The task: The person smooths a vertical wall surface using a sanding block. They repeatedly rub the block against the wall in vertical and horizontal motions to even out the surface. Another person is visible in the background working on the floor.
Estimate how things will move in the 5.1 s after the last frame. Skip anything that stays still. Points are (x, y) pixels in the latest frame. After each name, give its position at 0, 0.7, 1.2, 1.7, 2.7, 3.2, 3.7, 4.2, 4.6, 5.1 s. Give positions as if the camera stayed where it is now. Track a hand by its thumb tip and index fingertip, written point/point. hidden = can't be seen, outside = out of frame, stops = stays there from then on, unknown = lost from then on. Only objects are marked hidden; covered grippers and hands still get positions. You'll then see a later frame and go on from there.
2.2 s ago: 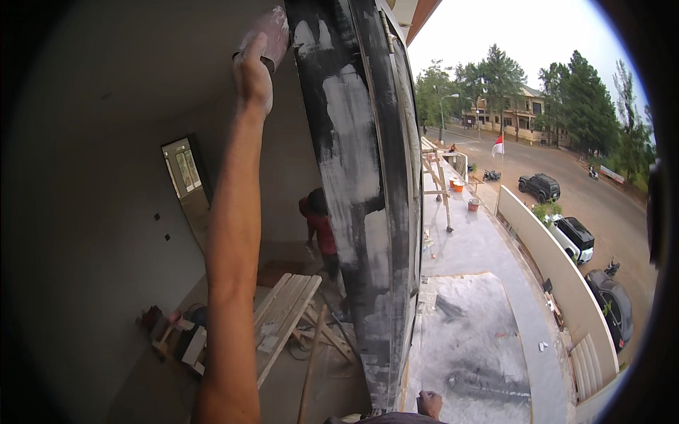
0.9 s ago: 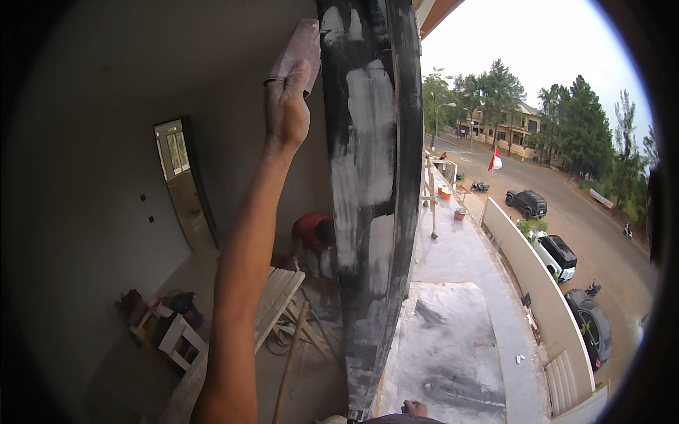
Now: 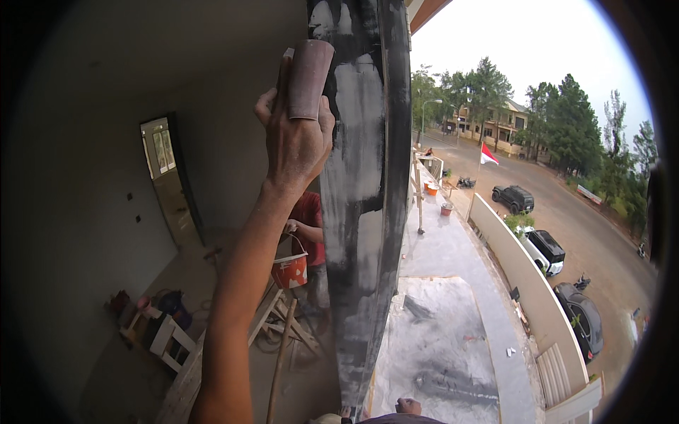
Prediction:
curled reddish sandpaper sheet: (309, 78) (340, 53) (295, 64) outside outside outside outside outside hidden hidden
left hand: (320, 102)/(312, 80) (353, 67)/(346, 37) (322, 83)/(312, 54) outside outside outside/(349, 1) outside/(351, 5) (381, 8)/outside outside/(343, 0) outside
right hand: (399, 402)/(403, 403) (404, 409)/(405, 409) (399, 407)/(402, 405) (393, 404)/(394, 407) (391, 402)/(390, 406) (388, 398)/(387, 401) (384, 396)/(385, 399) (387, 401)/(387, 404) stops

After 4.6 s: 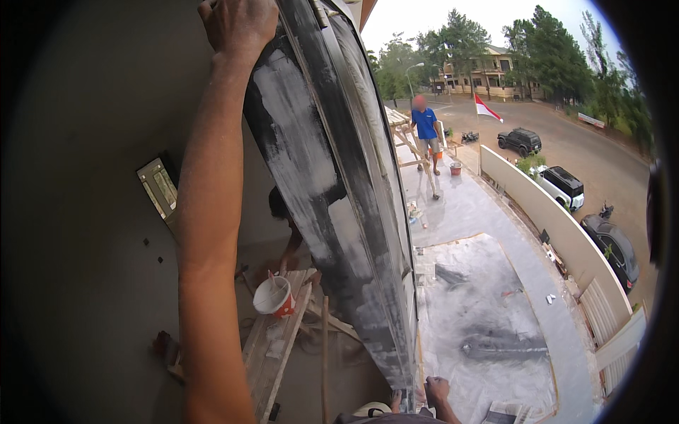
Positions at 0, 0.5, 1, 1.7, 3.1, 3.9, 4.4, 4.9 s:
curled reddish sandpaper sheet: hidden hidden hidden outside (299, 126) (351, 245) (367, 239) (374, 242)
left hand: outside/(252, 8) outside outside (263, 1)/(247, 7) (316, 138)/(298, 112) (359, 246)/(346, 217) (374, 255)/(362, 224) (384, 251)/(372, 220)
right hand: (428, 380)/(431, 382) (430, 379)/(432, 383) (425, 382)/(429, 382) (427, 379)/(428, 380) (428, 378)/(431, 381) (433, 389)/(437, 391) (433, 389)/(437, 391) (435, 394)/(439, 394)

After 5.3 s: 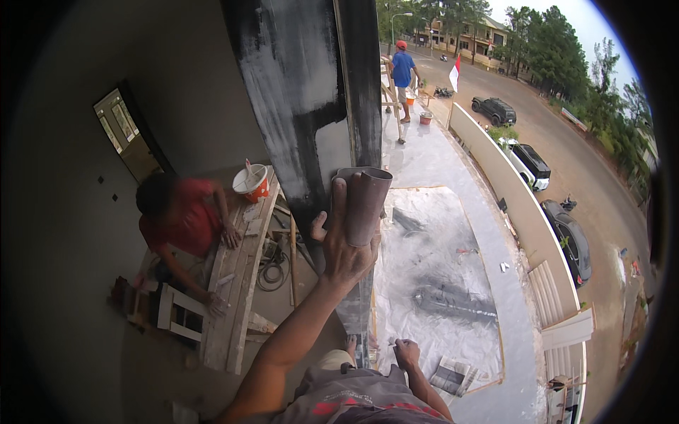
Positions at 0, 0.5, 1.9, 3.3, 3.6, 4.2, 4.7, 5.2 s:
curled reddish sandpaper sheet: (365, 205) (358, 181) (351, 152) (345, 198) (355, 225) (346, 246) (342, 245) (328, 238)
left hand: (373, 212)/(360, 176) (371, 198)/(361, 162) (363, 175)/(354, 139) (358, 226)/(350, 196) (358, 241)/(351, 212) (353, 258)/(347, 236) (353, 252)/(341, 227) (348, 250)/(330, 220)
right hand: (395, 346)/(398, 344) (395, 346)/(397, 346) (393, 346)/(397, 345) (402, 347)/(406, 348) (400, 344)/(402, 345) (397, 351)/(400, 349) (398, 352)/(402, 353) (409, 331)/(401, 338)

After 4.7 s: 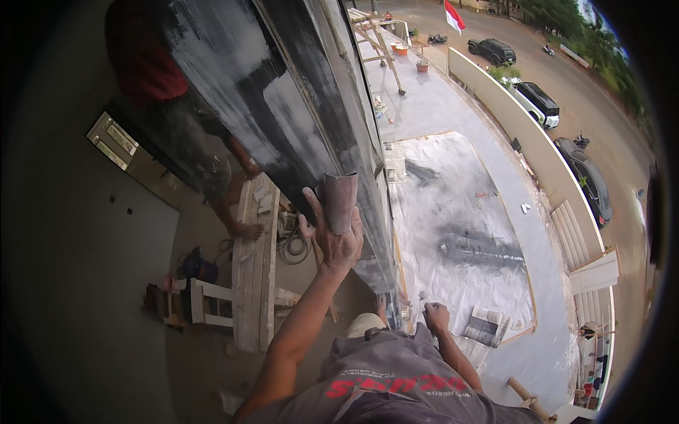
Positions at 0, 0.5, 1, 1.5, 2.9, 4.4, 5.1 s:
curled reddish sandpaper sheet: (338, 202) (315, 197) (311, 104) (320, 142) (388, 278) (339, 275) (322, 313)
folded gray sandpaper pad: (426, 317) (430, 306) (429, 307) (422, 320) (424, 243) (332, 124) (264, 60)
left hand: (351, 208)/(333, 184) (339, 206)/(313, 178) (325, 124)/(304, 87) (326, 145)/(303, 114) (381, 277)/(385, 271) (329, 247)/(324, 244) (309, 291)/(308, 290)
right hand: (424, 307)/(428, 308) (432, 283)/(426, 292) (428, 286)/(424, 295) (416, 317)/(420, 310) (427, 236)/(429, 220) (355, 160)/(327, 140) (297, 89)/(263, 81)

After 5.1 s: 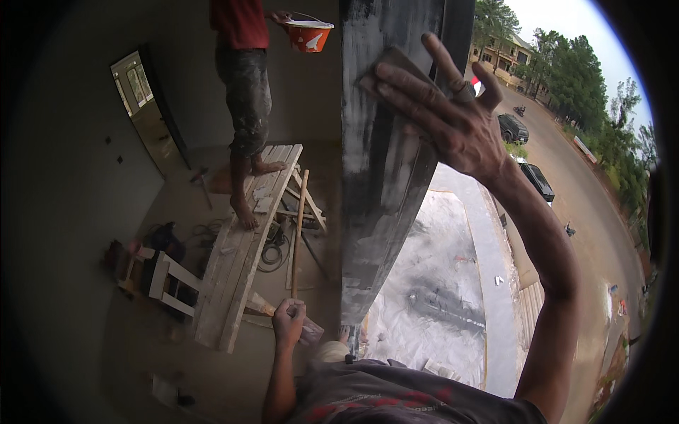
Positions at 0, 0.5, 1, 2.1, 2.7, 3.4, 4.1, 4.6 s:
curled reddish sandpaper sheet: (309, 330) (321, 326) (316, 327) (325, 331) (315, 342) (299, 346) (292, 356) (289, 362)
folded gray sandpaper pad: (395, 81) (365, 183) (397, 172) (389, 186) (401, 169) (388, 181) (388, 177) (381, 159)
left hand: (302, 305)/(300, 303) (316, 302)/(314, 299) (311, 303)/(310, 300) (324, 306)/(324, 303) (311, 319)/(310, 317) (290, 332)/(287, 334) (286, 343)/(285, 345) (279, 348)/(277, 349)
right hand: (409, 120)/(386, 98) (389, 199)/(362, 190) (391, 193)/(390, 164) (370, 203)/(384, 173) (374, 206)/(387, 175) (376, 193)/(382, 163) (371, 193)/(383, 160) (375, 186)/(370, 155)

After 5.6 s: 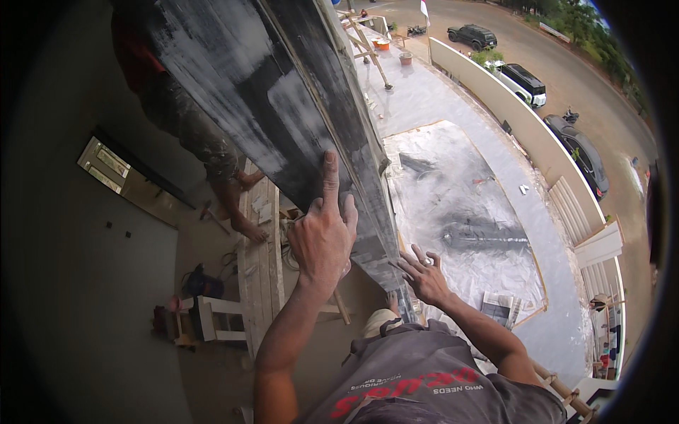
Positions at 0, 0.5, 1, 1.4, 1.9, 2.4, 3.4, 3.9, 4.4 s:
curled reddish sandpaper sheet: (345, 268) (344, 265) (348, 275) (361, 288) (344, 259) (335, 244) (332, 238) (334, 242) (302, 197)
folded gray sandpaper pad: (404, 269) (397, 243) (398, 225) (366, 207) (341, 192) (326, 179) (320, 175) (324, 185) (277, 116)
left hand: (345, 201)/(326, 153) (339, 197)/(316, 145) (346, 214)/(335, 175) (350, 217)/(365, 220) (330, 193)/(325, 192) (320, 180)/(312, 181) (316, 178)/(302, 188) (317, 183)/(306, 193) (277, 120)/(265, 134)
right hand: (405, 277)/(400, 263) (405, 252)/(401, 240) (411, 214)/(411, 209) (385, 238)/(375, 231) (353, 203)/(348, 174) (345, 193)/(338, 162) (343, 188)/(334, 160) (342, 190)/(338, 170) (305, 130)/(297, 100)

